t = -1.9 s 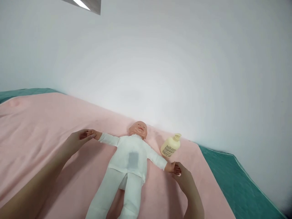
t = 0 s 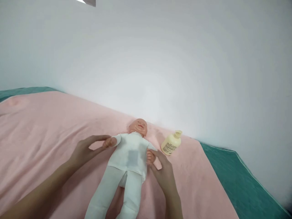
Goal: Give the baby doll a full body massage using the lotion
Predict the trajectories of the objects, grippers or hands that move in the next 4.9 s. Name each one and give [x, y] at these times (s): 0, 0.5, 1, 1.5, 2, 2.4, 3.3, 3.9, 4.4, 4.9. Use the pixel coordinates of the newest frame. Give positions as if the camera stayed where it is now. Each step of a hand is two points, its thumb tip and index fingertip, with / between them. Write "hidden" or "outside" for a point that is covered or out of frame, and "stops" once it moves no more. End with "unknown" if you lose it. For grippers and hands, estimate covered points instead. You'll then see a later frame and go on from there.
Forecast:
left hand: [108, 144]/[108, 138] [90, 143]/[84, 143] [100, 135]/[100, 129] [122, 113]/[123, 116] [129, 123]/[127, 127] [127, 119]/[126, 119] unknown
right hand: [149, 160]/[149, 150] [177, 175]/[171, 168] [174, 155]/[174, 146] [162, 132]/[160, 128] [155, 132]/[152, 134] [157, 132]/[157, 129] [145, 188]/[149, 171] [161, 141]/[162, 135] [152, 130]/[151, 131] [155, 134]/[156, 131]

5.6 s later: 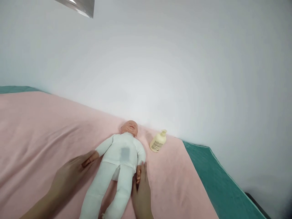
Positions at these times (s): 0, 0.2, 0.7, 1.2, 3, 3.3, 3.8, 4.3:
right hand: [135, 174]/[143, 161] [135, 175]/[142, 161] [144, 145]/[147, 140] [145, 130]/[142, 132] [140, 171]/[144, 161] [149, 138]/[148, 135] [144, 128]/[140, 131] [145, 129]/[142, 130]

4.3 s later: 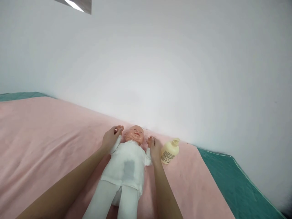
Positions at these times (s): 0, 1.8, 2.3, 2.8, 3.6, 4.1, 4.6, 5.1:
left hand: [121, 128]/[120, 130] [90, 140]/[91, 142] [85, 136]/[91, 135] [89, 139]/[89, 140] [89, 140]/[89, 140] [86, 136]/[90, 136] [87, 138]/[89, 139] [87, 139]/[90, 136]
right hand: [153, 137]/[149, 137] [168, 162]/[166, 163] [160, 151]/[159, 149] [172, 164]/[170, 166] stops

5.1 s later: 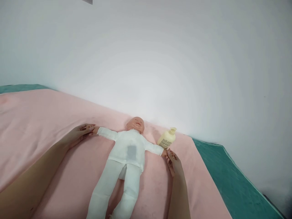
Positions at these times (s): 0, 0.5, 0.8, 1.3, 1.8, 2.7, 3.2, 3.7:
right hand: [168, 150]/[168, 150] [172, 148]/[168, 147] [165, 143]/[163, 141] [170, 149]/[168, 151] [159, 139]/[157, 137] [172, 150]/[169, 152] stops

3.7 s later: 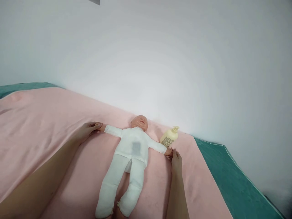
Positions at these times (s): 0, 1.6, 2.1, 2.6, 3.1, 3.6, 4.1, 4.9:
right hand: [173, 146]/[171, 147] [174, 151]/[171, 152] [175, 149]/[174, 149] [161, 153]/[164, 145] [144, 157]/[138, 153] [170, 150]/[172, 147] [173, 150]/[172, 151] [144, 158]/[137, 153]

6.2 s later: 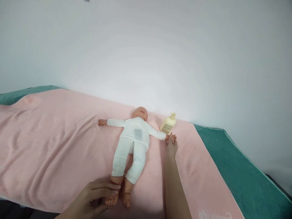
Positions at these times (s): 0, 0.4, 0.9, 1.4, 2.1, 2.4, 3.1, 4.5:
left hand: [110, 203]/[119, 193] [118, 183]/[124, 173] [119, 152]/[123, 144] [113, 176]/[119, 166] [107, 203]/[115, 192] [107, 196]/[115, 185] [122, 154]/[124, 146] [103, 187]/[112, 179]
right hand: [170, 134]/[171, 134] [150, 137]/[151, 130] [143, 141]/[137, 136] [160, 135]/[163, 129] [171, 136]/[171, 135] [170, 135]/[172, 133] [145, 141]/[140, 135] [169, 135]/[170, 134]

